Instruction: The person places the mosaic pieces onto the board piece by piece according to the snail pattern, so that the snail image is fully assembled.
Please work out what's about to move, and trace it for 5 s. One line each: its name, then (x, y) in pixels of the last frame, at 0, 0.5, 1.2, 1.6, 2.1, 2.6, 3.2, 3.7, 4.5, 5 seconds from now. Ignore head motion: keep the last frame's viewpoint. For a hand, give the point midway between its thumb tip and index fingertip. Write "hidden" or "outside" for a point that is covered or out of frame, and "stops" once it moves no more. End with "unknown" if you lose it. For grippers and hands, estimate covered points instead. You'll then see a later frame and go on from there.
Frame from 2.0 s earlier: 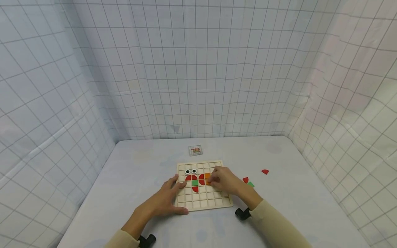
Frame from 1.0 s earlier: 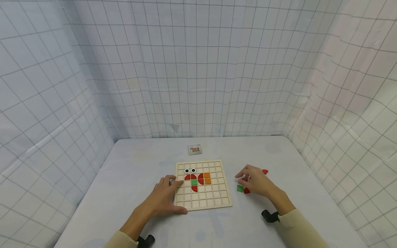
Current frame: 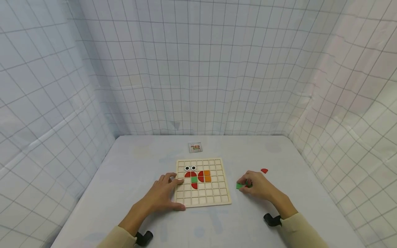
green square tile: (239, 186) (235, 184) (218, 186) (209, 188) (204, 187) stops
right hand: (233, 187) (229, 185) (211, 187) (203, 190) (197, 188) (196, 188) (196, 188) (204, 188) (233, 185) (242, 186)

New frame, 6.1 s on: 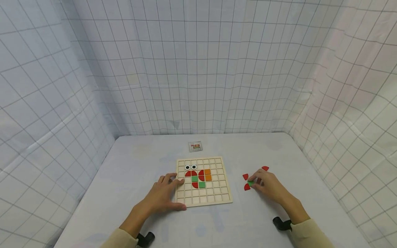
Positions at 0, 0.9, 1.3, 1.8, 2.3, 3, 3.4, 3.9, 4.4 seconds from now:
green square tile: (251, 183) (235, 183) (225, 185) (216, 186) (211, 185) stops
right hand: (244, 184) (229, 184) (219, 185) (209, 187) (205, 186) (203, 185) (203, 186) (206, 185) (218, 179)

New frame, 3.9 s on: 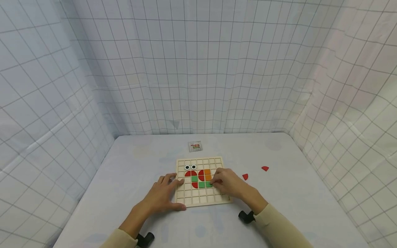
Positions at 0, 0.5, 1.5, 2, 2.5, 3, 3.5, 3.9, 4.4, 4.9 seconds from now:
red quarter-circle tile: (246, 176) (245, 176) (245, 176) (245, 175) (240, 174) (226, 170) (216, 171) stops
right hand: (206, 184) (218, 179) (236, 178) (236, 176) (231, 171) (219, 170) (209, 170) stops

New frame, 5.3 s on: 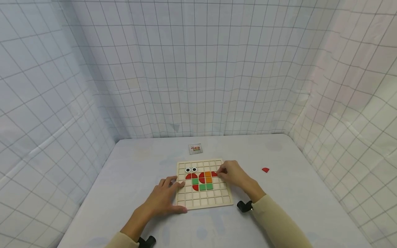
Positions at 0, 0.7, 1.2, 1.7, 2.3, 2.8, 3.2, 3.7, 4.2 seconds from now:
red quarter-circle tile: (247, 189) (247, 189) (247, 189) (247, 188) (246, 186) (240, 180) (232, 177) (221, 179) (217, 180)
right hand: (212, 175) (230, 180) (238, 186) (238, 189) (238, 187) (233, 182) (226, 180) (214, 181) (212, 182)

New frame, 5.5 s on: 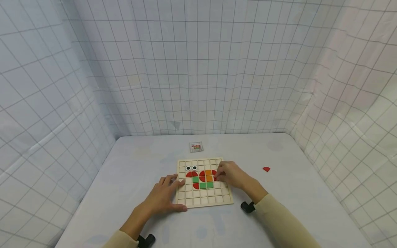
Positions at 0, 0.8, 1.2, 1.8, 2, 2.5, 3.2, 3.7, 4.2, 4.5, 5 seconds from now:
red quarter-circle tile: (267, 169) (267, 169) (267, 169) (267, 169) (267, 169) (266, 169) (267, 169) (257, 170) (244, 175) (235, 177) (221, 181)
right hand: (210, 178) (211, 179) (222, 175) (244, 170) (251, 170) (258, 171) (258, 172) (249, 172) (236, 175) (228, 177) (214, 180)

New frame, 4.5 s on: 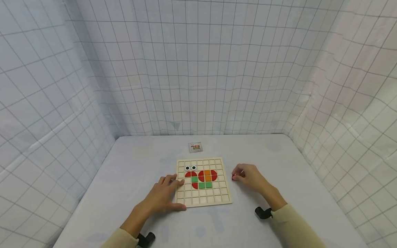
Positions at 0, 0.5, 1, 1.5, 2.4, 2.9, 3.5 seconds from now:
red quarter-circle tile: (234, 177) (220, 181) (216, 184) stops
right hand: (227, 177) (213, 180) (208, 183) (209, 184) (210, 188) (218, 184) unknown

